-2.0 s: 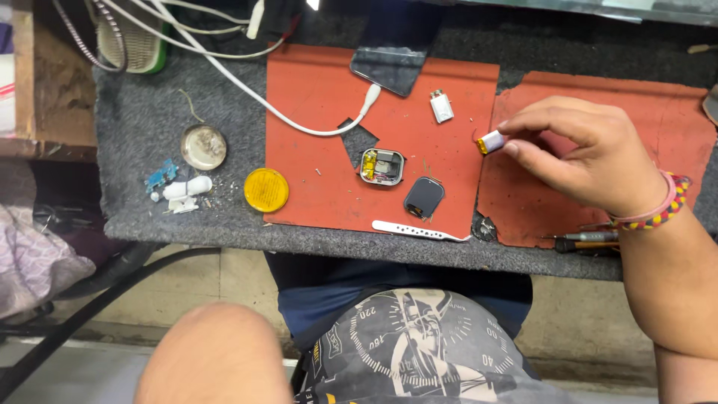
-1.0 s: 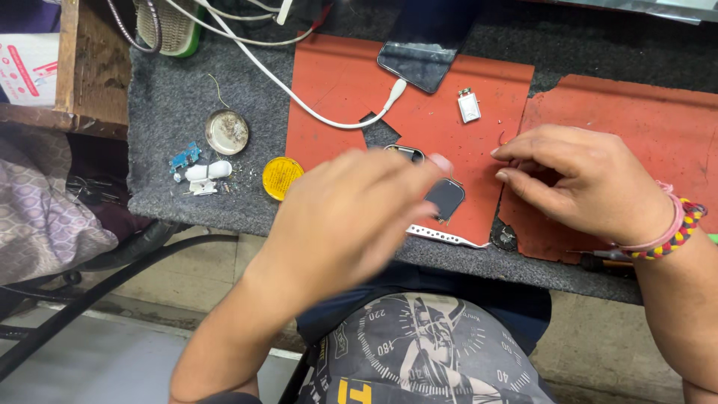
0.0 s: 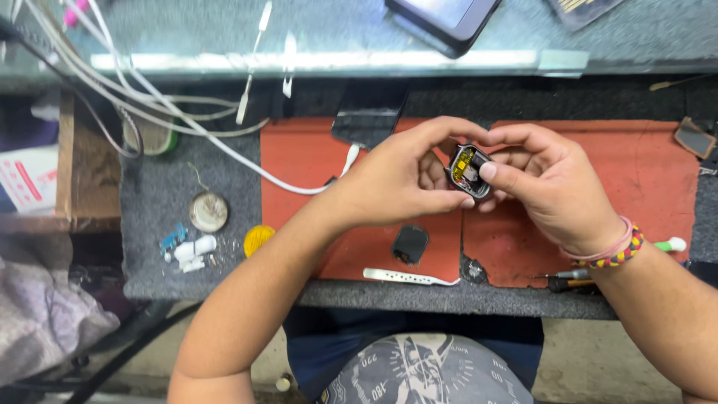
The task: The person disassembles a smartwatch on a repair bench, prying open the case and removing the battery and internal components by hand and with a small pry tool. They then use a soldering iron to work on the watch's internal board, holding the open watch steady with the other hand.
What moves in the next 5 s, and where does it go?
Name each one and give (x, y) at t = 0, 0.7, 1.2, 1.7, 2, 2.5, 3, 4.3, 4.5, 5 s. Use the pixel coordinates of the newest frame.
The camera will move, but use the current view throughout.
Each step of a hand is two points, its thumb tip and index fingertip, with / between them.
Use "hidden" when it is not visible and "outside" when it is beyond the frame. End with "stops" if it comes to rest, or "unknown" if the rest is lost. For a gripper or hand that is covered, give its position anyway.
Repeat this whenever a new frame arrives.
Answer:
open smartwatch case: (471, 172) (467, 212) (467, 212) (467, 211) (469, 211) (470, 212) (470, 217) (462, 207) (462, 207) (462, 213)
left hand: (455, 204)/(473, 146) (455, 226)/(481, 189) (458, 221)/(480, 191) (461, 215)/(485, 188) (463, 214)/(486, 188) (462, 217)/(486, 189) (463, 219)/(492, 194) (447, 186)/(476, 204) (450, 189)/(479, 201) (453, 193)/(478, 213)
right hand: (489, 169)/(481, 140) (481, 211)/(485, 196) (480, 212)/(485, 198) (473, 207)/(501, 202) (474, 209)/(505, 199) (474, 212)/(510, 201) (478, 210)/(520, 206) (478, 204)/(511, 192) (475, 205)/(508, 193) (471, 209)/(505, 201)

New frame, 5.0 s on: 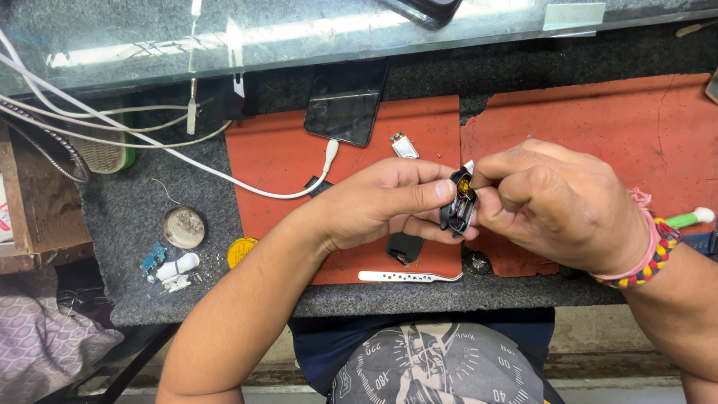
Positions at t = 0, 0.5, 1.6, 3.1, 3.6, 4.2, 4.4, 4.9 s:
open smartwatch case: (460, 202) (457, 213) (458, 207) (461, 200) (467, 184) stops
left hand: (448, 182)/(478, 198) (445, 183)/(474, 215) (448, 179)/(480, 200) (448, 176)/(484, 190) (451, 187)/(483, 148) (457, 197)/(484, 145) stops
right hand: (470, 197)/(507, 188) (474, 205)/(501, 197) (474, 194)/(478, 178) (479, 184)/(478, 169) (485, 173)/(494, 154) (480, 173)/(491, 167) (483, 175)/(492, 168) (483, 176)/(494, 175)

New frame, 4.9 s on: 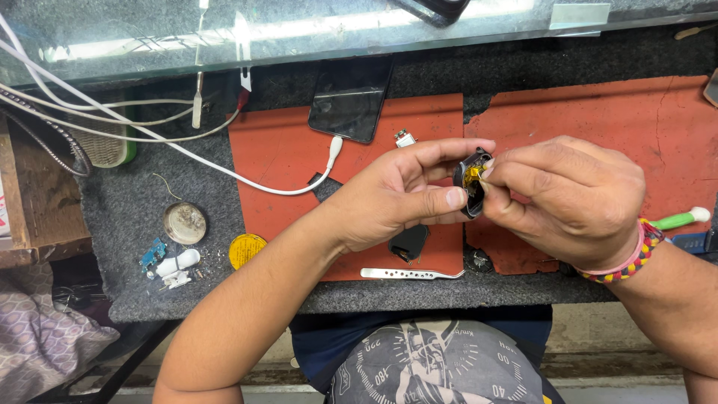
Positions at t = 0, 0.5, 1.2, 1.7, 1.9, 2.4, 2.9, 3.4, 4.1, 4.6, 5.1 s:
open smartwatch case: (472, 183) (473, 181) (472, 179) (471, 175) (470, 174) (469, 169) (470, 172) (465, 174) (464, 173) (415, 128) (421, 144)
left hand: (462, 195)/(488, 146) (464, 199)/(491, 145) (460, 192)/(488, 142) (460, 187)/(487, 139) (458, 184)/(485, 137) (451, 176)/(482, 128) (446, 167)/(483, 130) (453, 182)/(481, 129) (441, 165)/(476, 127) (405, 136)/(424, 103) (410, 143)/(429, 104)
right hand: (485, 174)/(496, 173) (485, 173)/(504, 153) (483, 187)/(499, 168) (488, 178)/(491, 158) (486, 183)/(482, 170) (485, 193)/(484, 181) (479, 201)/(478, 190) (493, 205)/(498, 188) (510, 168)/(514, 155) (489, 159)/(489, 139) (474, 180)/(462, 160)

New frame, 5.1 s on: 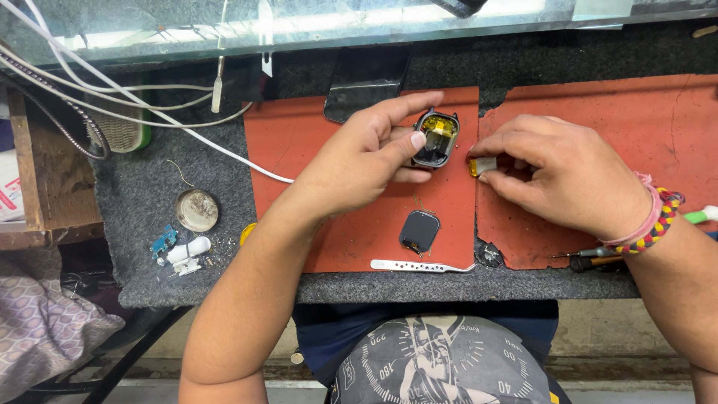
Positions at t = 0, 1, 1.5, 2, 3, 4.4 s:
open smartwatch case: (433, 139) (458, 171) (449, 168) (448, 173) (450, 177) (451, 182)
left hand: (422, 137)/(442, 99) (448, 176)/(468, 136) (447, 167)/(453, 143) (450, 173)/(465, 149) (456, 173)/(468, 152) (466, 177)/(472, 162)
right hand: (485, 176)/(473, 155) (478, 170)/(480, 151) stops

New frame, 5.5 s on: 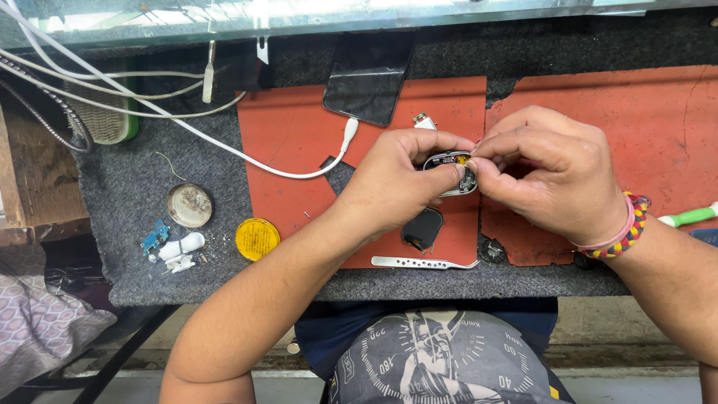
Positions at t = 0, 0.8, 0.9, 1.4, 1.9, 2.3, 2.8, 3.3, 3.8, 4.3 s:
open smartwatch case: (450, 174) (449, 174) (449, 175) (448, 176) (453, 167) (451, 162) (444, 158) (442, 157) (448, 155) (454, 159)
left hand: (466, 171)/(475, 150) (467, 172)/(476, 153) (466, 172)/(475, 155) (468, 172)/(475, 157) (462, 166)/(472, 139) (458, 163)/(466, 130) (442, 156)/(452, 129) (444, 157)/(453, 125) (445, 156)/(461, 119) (447, 151)/(461, 127)
right hand: (476, 164)/(483, 153) (475, 163)/(482, 152) (476, 164)/(482, 153) (474, 162)/(480, 152) (480, 154)/(482, 142) (478, 153)/(483, 139) (469, 165)/(476, 143) (479, 158)/(477, 137) (489, 154)/(481, 118) (494, 152)/(473, 117)

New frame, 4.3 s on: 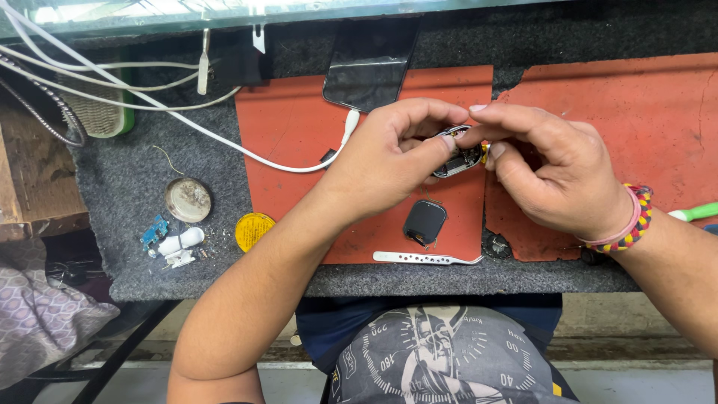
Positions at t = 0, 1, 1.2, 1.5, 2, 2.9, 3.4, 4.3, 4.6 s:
open smartwatch case: (458, 151) (447, 158) (443, 159) (443, 162) (438, 159) (436, 162) (427, 158) (437, 163) (438, 161)
left hand: (450, 144)/(465, 119) (455, 169)/(444, 147) (439, 159)/(448, 129) (439, 156)/(447, 140) (435, 173)/(423, 159) (424, 159)/(425, 155) (434, 171)/(427, 160) (424, 152)/(418, 145) (424, 150)/(418, 143)
right hand: (499, 144)/(478, 109) (471, 158)/(467, 116) (468, 157)/(463, 118) (467, 159)/(461, 127) (457, 160)/(453, 132) (448, 157)/(449, 116) (444, 157)/(447, 115) stops

